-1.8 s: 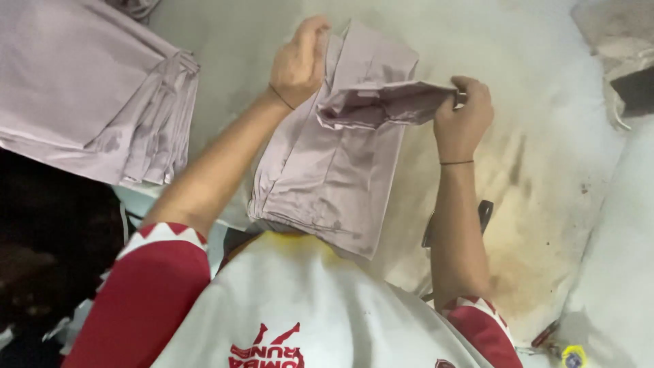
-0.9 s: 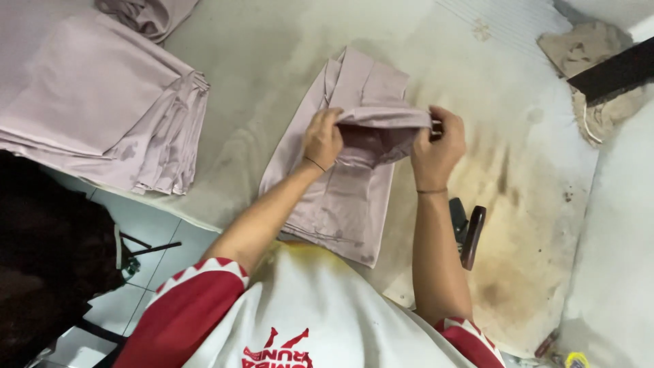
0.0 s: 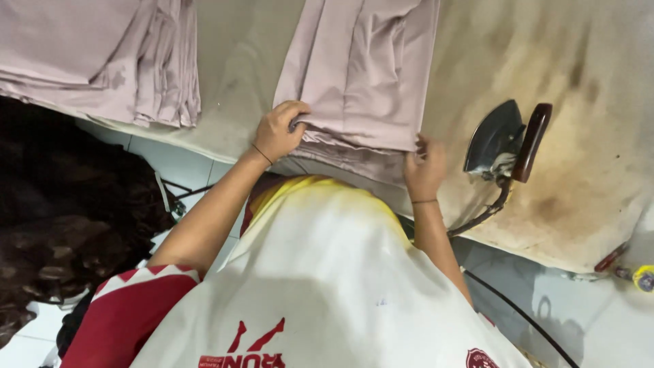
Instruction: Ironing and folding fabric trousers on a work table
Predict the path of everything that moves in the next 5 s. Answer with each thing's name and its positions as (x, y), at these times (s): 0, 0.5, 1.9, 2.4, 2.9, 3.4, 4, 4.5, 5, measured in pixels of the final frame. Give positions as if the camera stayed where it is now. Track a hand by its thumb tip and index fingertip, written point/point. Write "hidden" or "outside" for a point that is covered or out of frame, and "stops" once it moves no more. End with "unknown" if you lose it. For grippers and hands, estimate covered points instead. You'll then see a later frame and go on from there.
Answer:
pale pink fabric trousers: (360, 72) (355, 87) (359, 93) (355, 96) (359, 66) (357, 39) (352, 73) (350, 82) (347, 70)
dark iron with brown handle: (505, 145) (505, 145) (505, 145) (505, 145) (505, 145) (505, 145) (505, 145) (478, 141) (309, 147)
left hand: (304, 123)/(310, 111) (296, 139)/(298, 128) (294, 143)/(285, 135) (288, 147)/(285, 139) (293, 148)/(285, 145) (293, 154)/(286, 151) (289, 144)/(285, 142) (287, 143)/(284, 147) (216, 173)/(222, 171)
right hand: (412, 149)/(420, 136) (399, 158)/(402, 145) (491, 138)/(544, 130) (518, 118)/(561, 114) outside/(431, 18) outside (499, 107)/(564, 101) (496, 128)/(504, 131) (301, 145)/(314, 135)

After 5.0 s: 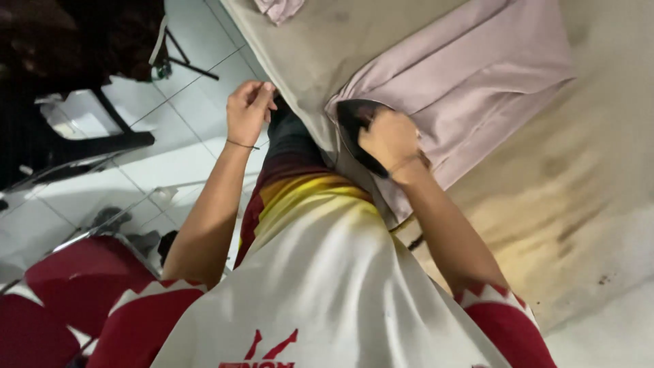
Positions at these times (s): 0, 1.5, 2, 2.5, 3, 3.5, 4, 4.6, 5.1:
pale pink fabric trousers: (460, 92) (460, 92) (463, 88) (520, 73) (459, 94) (441, 110) (433, 111) (441, 108) (417, 129)
dark iron with brown handle: (366, 133) (504, 230) (510, 234) stops
left hand: (267, 85)/(272, 88) (378, 41)/(374, 39) outside unknown
right hand: (362, 126)/(377, 125) (520, 207)/(571, 222) (552, 73)/(570, 66) (592, 112)/(595, 108) (448, 172)/(472, 174) (479, 176)/(502, 170) (510, 119)/(512, 124) (433, 169)/(443, 182) (469, 143)/(472, 145)

